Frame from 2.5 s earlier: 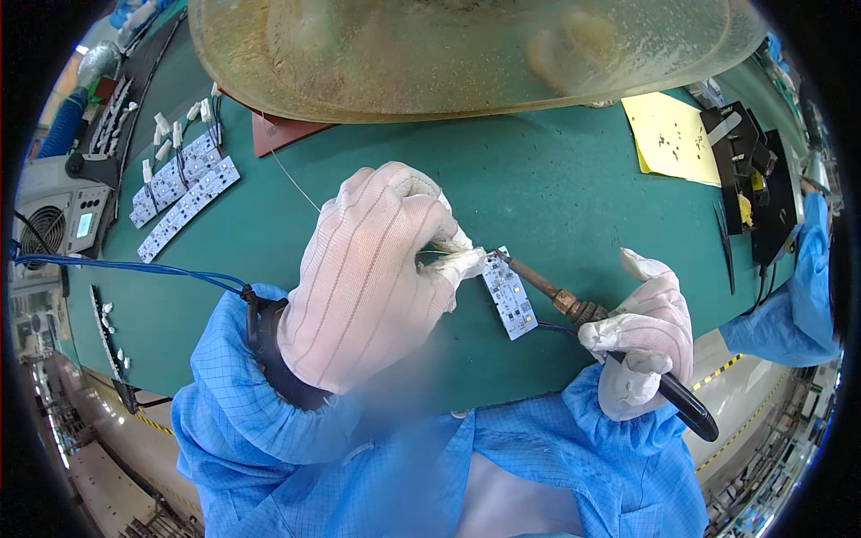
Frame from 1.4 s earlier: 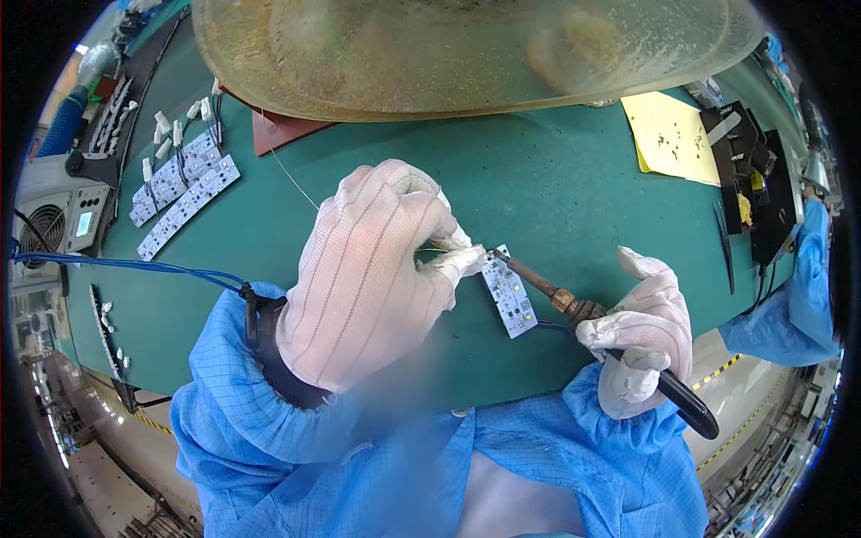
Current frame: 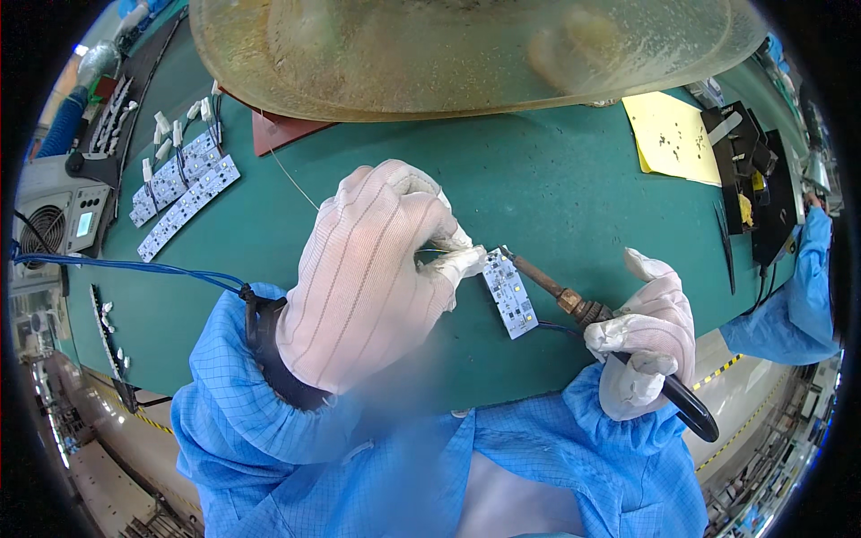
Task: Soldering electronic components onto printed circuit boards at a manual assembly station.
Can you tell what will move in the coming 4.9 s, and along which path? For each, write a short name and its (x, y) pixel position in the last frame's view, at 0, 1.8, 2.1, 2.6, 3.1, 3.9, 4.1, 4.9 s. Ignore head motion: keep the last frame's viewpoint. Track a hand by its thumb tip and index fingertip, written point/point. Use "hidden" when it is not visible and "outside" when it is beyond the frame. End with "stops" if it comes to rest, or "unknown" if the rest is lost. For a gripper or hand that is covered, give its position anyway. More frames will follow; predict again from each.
soldering iron with black handle: (595, 316) (627, 363) (582, 280) (555, 235) (610, 300) (652, 329) (635, 329) (578, 396)
thin solder wire: (295, 183) (288, 165) (273, 175) (252, 178) (313, 196) (287, 215) (310, 212) (291, 209)
small white circuit board with connector lead: (510, 293) (510, 293) (510, 293) (510, 310) (513, 303) (454, 284) (470, 297) (457, 285)
left hand: (459, 266)/(439, 242) (457, 216)/(436, 195) (429, 201)/(404, 182) (395, 243)/(374, 224) (456, 296)/(439, 283) (432, 296)/(420, 286) (450, 316)/(445, 305) (420, 309)/(409, 291)
right hand: (673, 382)/(592, 335) (671, 450)/(645, 380) (527, 340)/(551, 310) (556, 296)/(533, 278) (587, 376)/(615, 331) (682, 414)/(655, 346) (682, 418)/(647, 346) (623, 453)/(589, 413)

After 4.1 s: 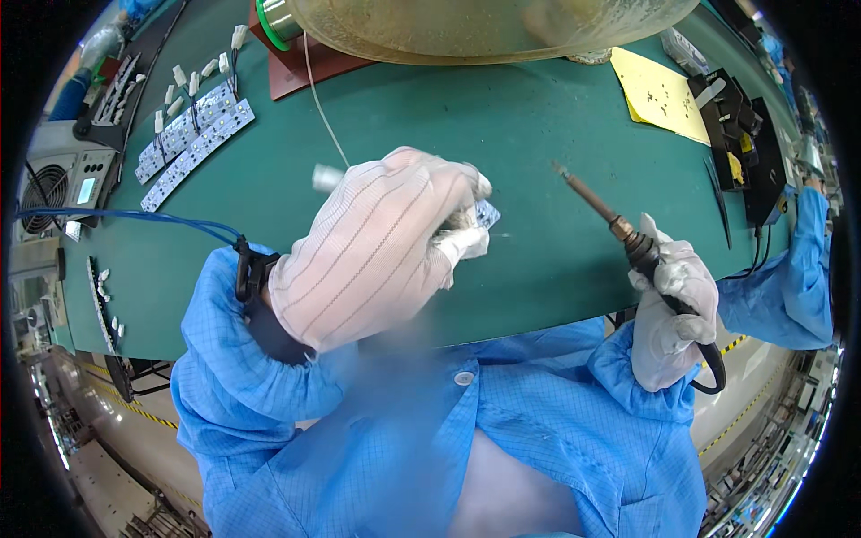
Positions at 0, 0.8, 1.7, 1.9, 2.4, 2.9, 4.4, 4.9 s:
soldering iron with black handle: (642, 252) (593, 316) (563, 314) (564, 313) (568, 314) (558, 313) (566, 322) (543, 341)
thin solder wire: (330, 130) (309, 134) (317, 138) stops
left hand: (461, 236)/(457, 220) (431, 232)/(420, 215) (444, 225)/(418, 216) (442, 228)/(419, 218) (443, 230)/(418, 219) (445, 228)/(423, 215) (438, 223)/(442, 204) (439, 224)/(433, 209)
right hand: (700, 341)/(655, 269) (648, 371)/(606, 338) (608, 383)/(574, 331) (602, 381)/(574, 330) (617, 393)/(578, 334) (603, 382)/(571, 329) (600, 396)/(576, 346) (518, 406)/(535, 364)

